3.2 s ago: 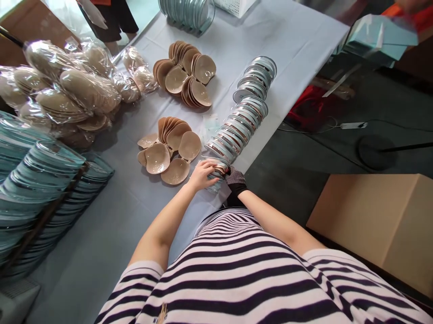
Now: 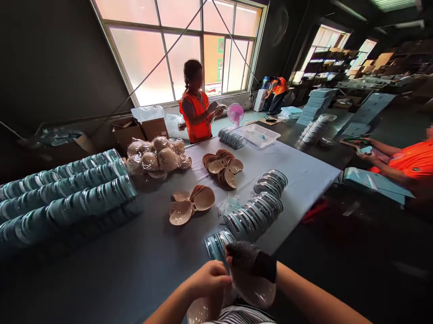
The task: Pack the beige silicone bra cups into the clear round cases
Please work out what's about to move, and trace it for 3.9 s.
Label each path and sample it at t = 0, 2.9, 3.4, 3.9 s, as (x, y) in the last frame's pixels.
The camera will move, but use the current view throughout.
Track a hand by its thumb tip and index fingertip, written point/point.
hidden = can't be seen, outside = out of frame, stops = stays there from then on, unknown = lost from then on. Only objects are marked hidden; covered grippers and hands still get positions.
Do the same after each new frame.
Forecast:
beige silicone bra cup pair: (245, 288) (217, 263) (212, 261) hidden
left hand: (233, 279)/(229, 290) (206, 244)/(221, 249) (206, 246)/(211, 248) unknown
right hand: (225, 266)/(225, 266) (219, 237)/(216, 230) (226, 197)/(229, 195) (227, 187)/(233, 188)

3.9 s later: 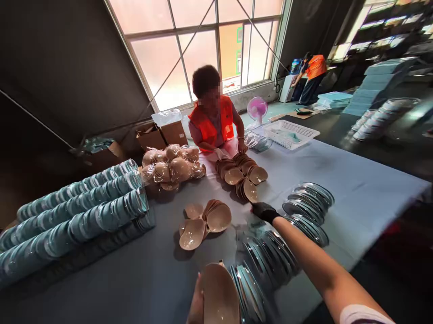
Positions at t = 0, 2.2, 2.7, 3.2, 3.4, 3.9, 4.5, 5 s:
beige silicone bra cup pair: hidden (213, 270) (221, 265) (245, 269) (257, 277) outside outside (244, 323)
small teal packet: hidden (214, 283) (217, 272) (247, 280) (256, 285) hidden hidden hidden
short stack of clear round cases: (246, 293) (246, 293) (246, 293) (241, 293) (243, 285) (247, 273) (250, 275) (246, 272)
right hand: (245, 208)/(252, 209) (224, 286)/(234, 249) unknown

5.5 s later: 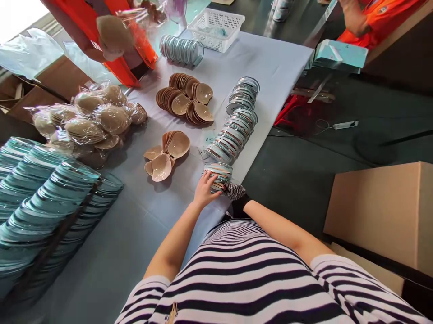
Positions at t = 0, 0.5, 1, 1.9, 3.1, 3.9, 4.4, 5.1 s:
short stack of clear round cases: (218, 176) (218, 176) (218, 176) (220, 178) (212, 182) stops
stack of clear round cases: (227, 146) (227, 146) (227, 146) (227, 146) (230, 139) (235, 114) (237, 110) (237, 110)
long stack of clear round cases: (242, 101) (242, 101) (242, 101) (242, 101) (242, 101) (247, 95) (247, 97) (255, 96)
left hand: (218, 192)/(217, 177) (219, 193)/(216, 187) (219, 193)/(219, 186) (220, 191)/(218, 179) (217, 185)/(218, 175) (247, 138)/(235, 127) (251, 129)/(250, 113) (253, 122)/(251, 110)
right hand: (224, 188)/(222, 185) (225, 187)/(223, 185) (224, 189)/(224, 191) (228, 186)/(231, 181) (232, 148)/(229, 143) (246, 121)/(239, 121) (238, 94)/(235, 90) (249, 95)/(245, 93)

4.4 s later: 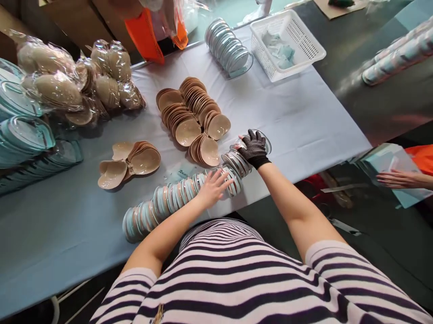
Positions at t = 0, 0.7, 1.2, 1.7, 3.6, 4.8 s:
stack of clear round cases: (176, 196) (176, 196) (182, 202) (175, 197) stops
long stack of clear round cases: (241, 160) (250, 165) (251, 163) (243, 170) (265, 176) (275, 175)
left hand: (221, 194)/(231, 180) (228, 189)/(237, 175) (195, 190)/(194, 181) (207, 197)/(215, 178) (273, 136)/(269, 135) (277, 141)/(274, 139)
right hand: (238, 148)/(241, 139) (248, 157)/(248, 150) (209, 189)/(198, 182) (229, 164)/(222, 154) (281, 150)/(274, 149) (272, 145)/(269, 147)

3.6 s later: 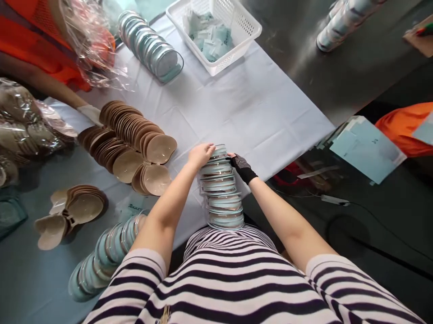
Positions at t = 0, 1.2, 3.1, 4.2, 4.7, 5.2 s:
left hand: (213, 147)/(213, 144) (218, 151)/(218, 147) (216, 159)/(218, 148) (224, 165)/(222, 150) stops
right hand: (231, 156)/(227, 154) (211, 158)/(212, 160) (208, 175)/(211, 177) (241, 188)/(238, 187) (239, 189)/(240, 194) (200, 183)/(202, 190)

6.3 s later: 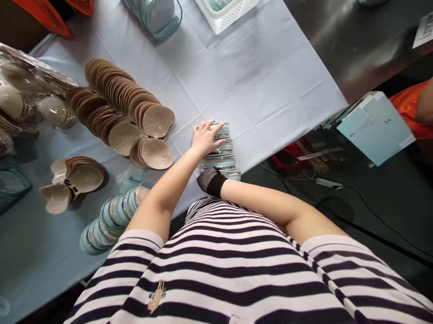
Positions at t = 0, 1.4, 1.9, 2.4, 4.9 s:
long stack of clear round cases: (220, 157) (217, 146) (214, 139) (213, 148) hidden
left hand: (224, 140)/(222, 124) (216, 185)/(201, 166) (215, 183)/(192, 168) (211, 177)/(205, 170) (194, 236)/(197, 234)

